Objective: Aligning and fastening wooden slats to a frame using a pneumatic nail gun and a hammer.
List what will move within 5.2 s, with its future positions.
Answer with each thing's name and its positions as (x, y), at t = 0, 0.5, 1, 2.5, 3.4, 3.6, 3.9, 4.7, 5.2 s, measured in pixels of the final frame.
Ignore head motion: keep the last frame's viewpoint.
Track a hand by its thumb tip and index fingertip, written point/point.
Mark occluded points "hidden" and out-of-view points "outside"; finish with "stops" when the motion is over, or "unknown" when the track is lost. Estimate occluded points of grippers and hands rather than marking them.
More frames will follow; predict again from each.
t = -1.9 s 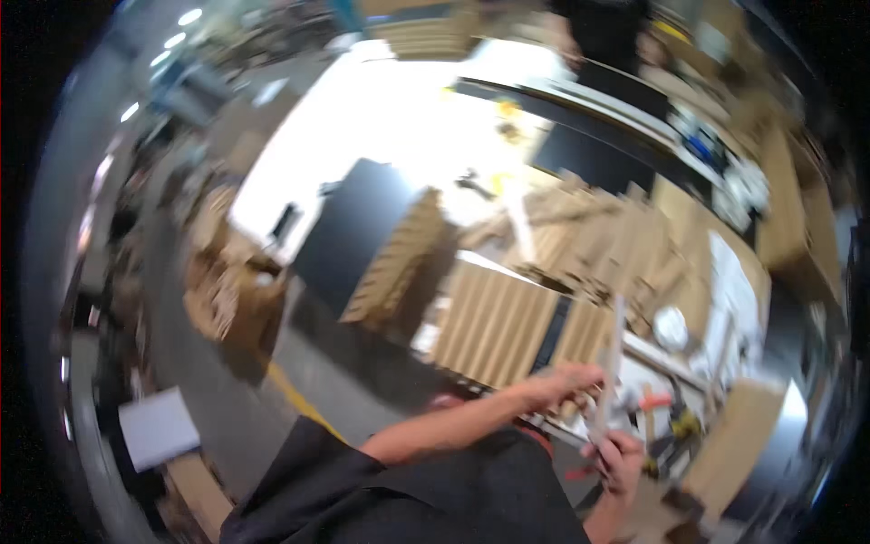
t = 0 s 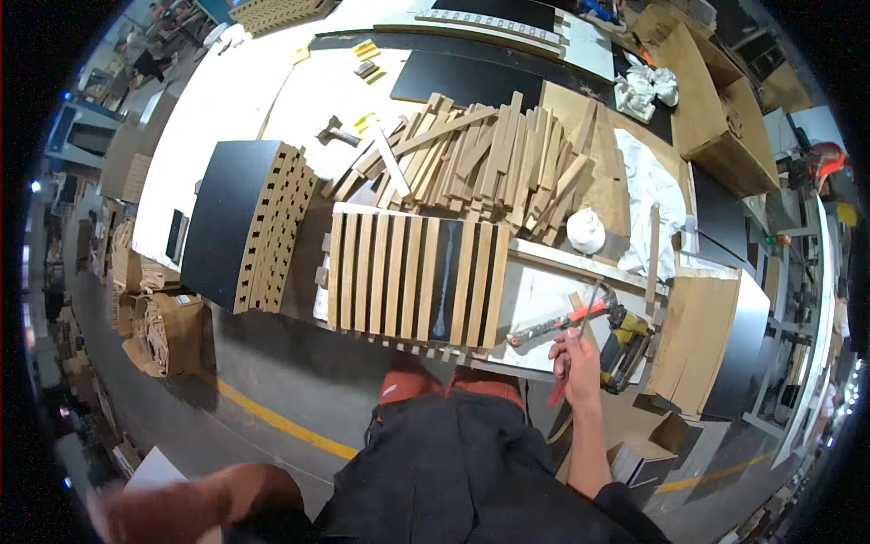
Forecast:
red-handled screwdriver: (576, 343) (537, 301) (518, 299) (501, 276) (476, 237) (469, 239) (479, 228) stops
right hand: (572, 333)/(558, 341) (528, 289)/(515, 302) (515, 282)/(500, 287) (496, 267)/(497, 264) (463, 241)/(470, 231) (468, 238)/(468, 230) (468, 229)/(472, 224) (475, 235)/(474, 223) (480, 229)/(479, 225)

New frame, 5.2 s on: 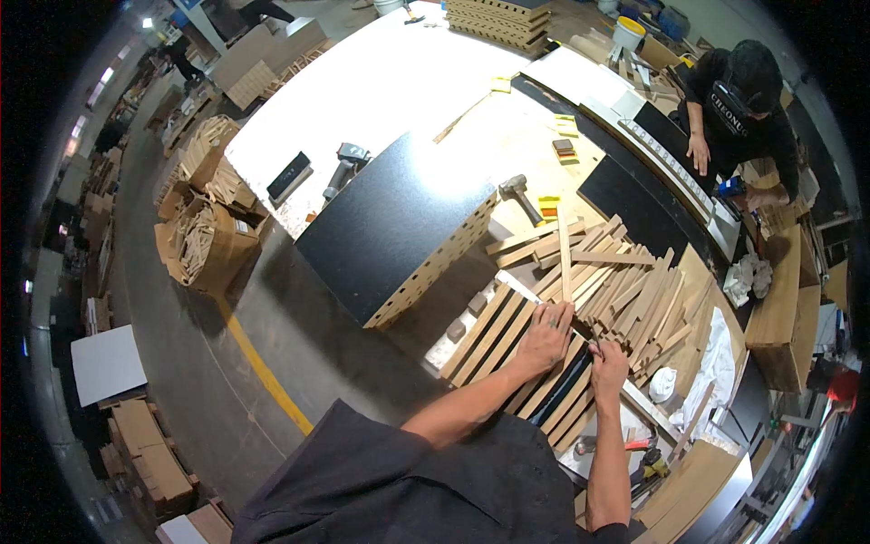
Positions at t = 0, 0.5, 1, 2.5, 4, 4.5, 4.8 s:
red-handled screwdriver: (600, 354) (598, 361) (603, 358) (537, 449) (521, 438) (533, 442) (539, 441)
left hand: (571, 331)/(571, 304) (572, 334)/(572, 303) (577, 338)/(577, 311) (556, 342)/(566, 317) stops
right hand: (596, 351)/(596, 347) (596, 360)/(598, 346) (603, 360)/(603, 350) (530, 436)/(542, 438) (524, 427)/(529, 425) (527, 426)/(552, 431) (534, 429)/(547, 436)

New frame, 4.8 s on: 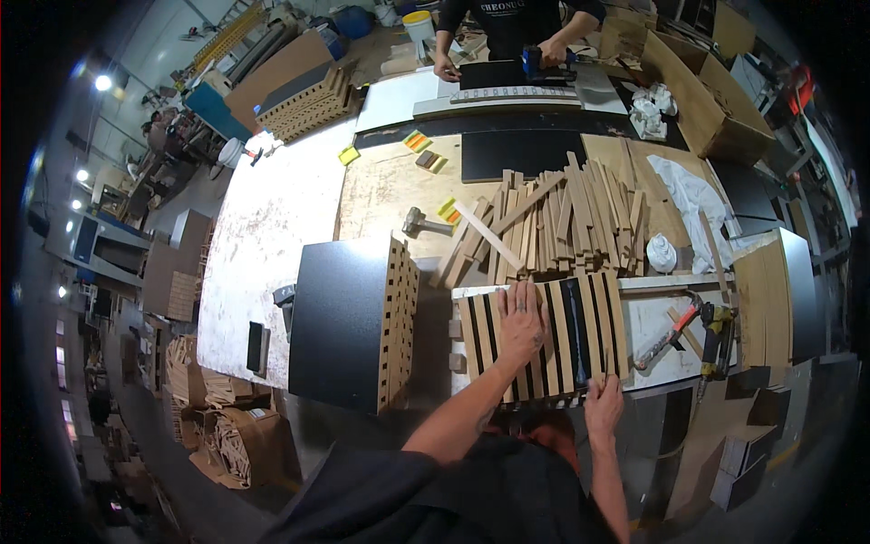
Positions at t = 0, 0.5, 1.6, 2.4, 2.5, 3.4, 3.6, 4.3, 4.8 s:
red-handled screwdriver: (602, 389) (584, 400) (593, 397) hidden hidden (580, 401) (580, 399) (583, 414) (585, 424)
right hand: (589, 383)/(605, 379) (573, 392)/(583, 379) (577, 386)/(595, 378) (581, 384)/(596, 376) (581, 383)/(596, 376) (572, 392)/(581, 382) (573, 390)/(581, 384) (581, 404)/(586, 405) (575, 412)/(581, 386)

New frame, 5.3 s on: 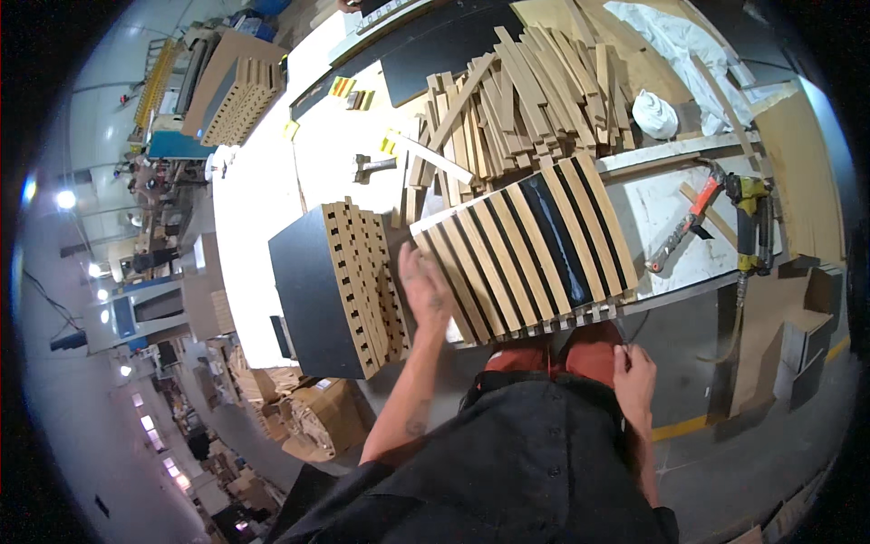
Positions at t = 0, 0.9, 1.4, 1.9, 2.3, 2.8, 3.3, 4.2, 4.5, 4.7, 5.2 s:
red-handled screwdriver: (627, 356) (654, 363) (680, 351) (715, 332) (750, 310) (687, 325) (661, 303) (676, 274) (670, 200) (652, 183) (652, 183)
light wooden slat: (434, 158) (434, 158) (434, 158) (434, 158) (434, 158) (434, 158) (434, 158) (434, 158) (431, 155) (416, 165) (543, 230)
left hand: (434, 260)/(421, 248) (391, 294)/(374, 273) (427, 295)/(423, 296) (434, 283)/(446, 301) (465, 282)/(460, 271) (453, 278)/(452, 277) (445, 304)/(440, 292) (446, 294)/(442, 282) (453, 164)/(435, 170) (445, 175)/(440, 188) (567, 289)/(584, 277)
right hand: (619, 348)/(624, 354) (646, 368)/(650, 363) (669, 344)/(672, 350) (781, 338)/(771, 330) (767, 272)/(761, 263) (695, 289)/(689, 294) (666, 261)/(661, 260) (679, 231)/(670, 233) (680, 185)/(675, 184) (674, 200)/(668, 199) (585, 245)/(577, 224)

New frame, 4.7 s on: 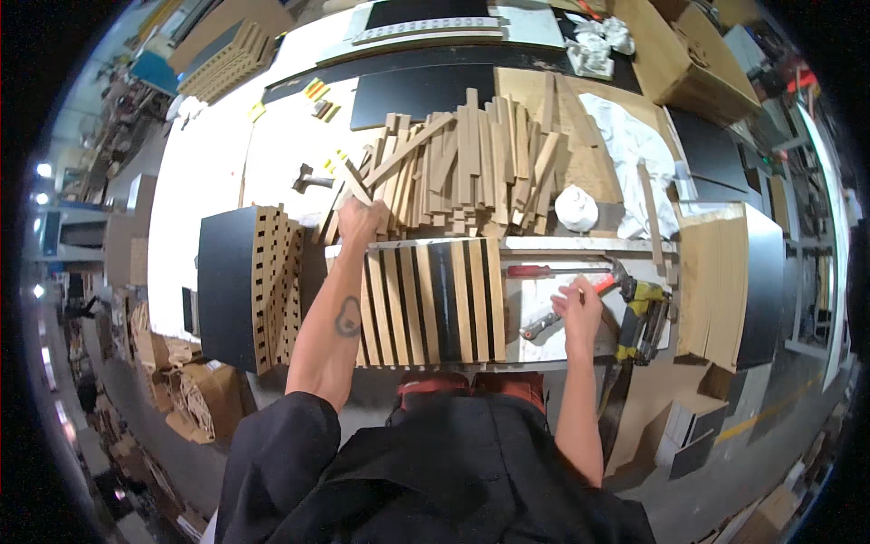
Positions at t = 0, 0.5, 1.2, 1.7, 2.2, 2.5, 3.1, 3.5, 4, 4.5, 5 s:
light wooden slat: (357, 189) (440, 288) (459, 321) (425, 313) (448, 295) (451, 293) (449, 291) (458, 299) (444, 309) stops
left hand: (379, 207)/(371, 216) (446, 341)/(464, 335) (401, 303)/(410, 310) (399, 283)/(406, 279) (454, 270)/(440, 241) (453, 274)/(442, 245) (452, 272)/(443, 249) (449, 265)/(442, 245) (451, 257)/(440, 231) stops
right hand: (573, 287)/(569, 283) (471, 309)/(471, 290) (467, 334)/(476, 312) (429, 334)/(433, 315) (452, 329)/(458, 310) (451, 331)/(460, 310) (448, 331)/(457, 310) (476, 357)/(485, 347) (450, 372)/(464, 365) (450, 368)/(462, 362) (451, 364)/(462, 360)

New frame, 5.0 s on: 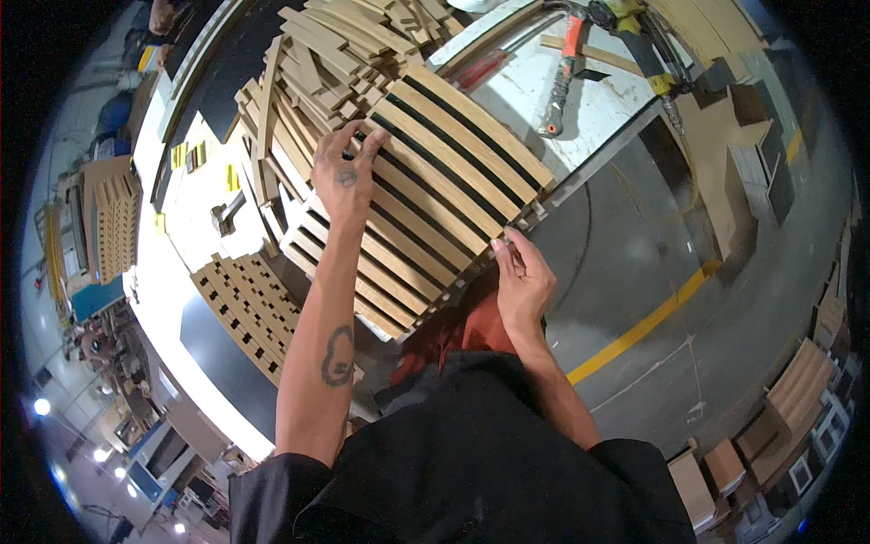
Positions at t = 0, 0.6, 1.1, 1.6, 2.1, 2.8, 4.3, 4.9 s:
left hand: (387, 134)/(359, 127) (390, 135)/(364, 126) (394, 134)/(370, 126) (394, 136)/(370, 128) (362, 150)/(341, 147) (416, 175)/(367, 173) (426, 175)/(391, 156) (426, 171)/(393, 153)
right hand: (497, 244)/(506, 231) (500, 243)/(507, 230) (504, 241)/(513, 230) (502, 245)/(510, 233) (522, 229)/(531, 211) (404, 126)/(385, 105) (421, 149)/(402, 132) (424, 148)/(403, 132)

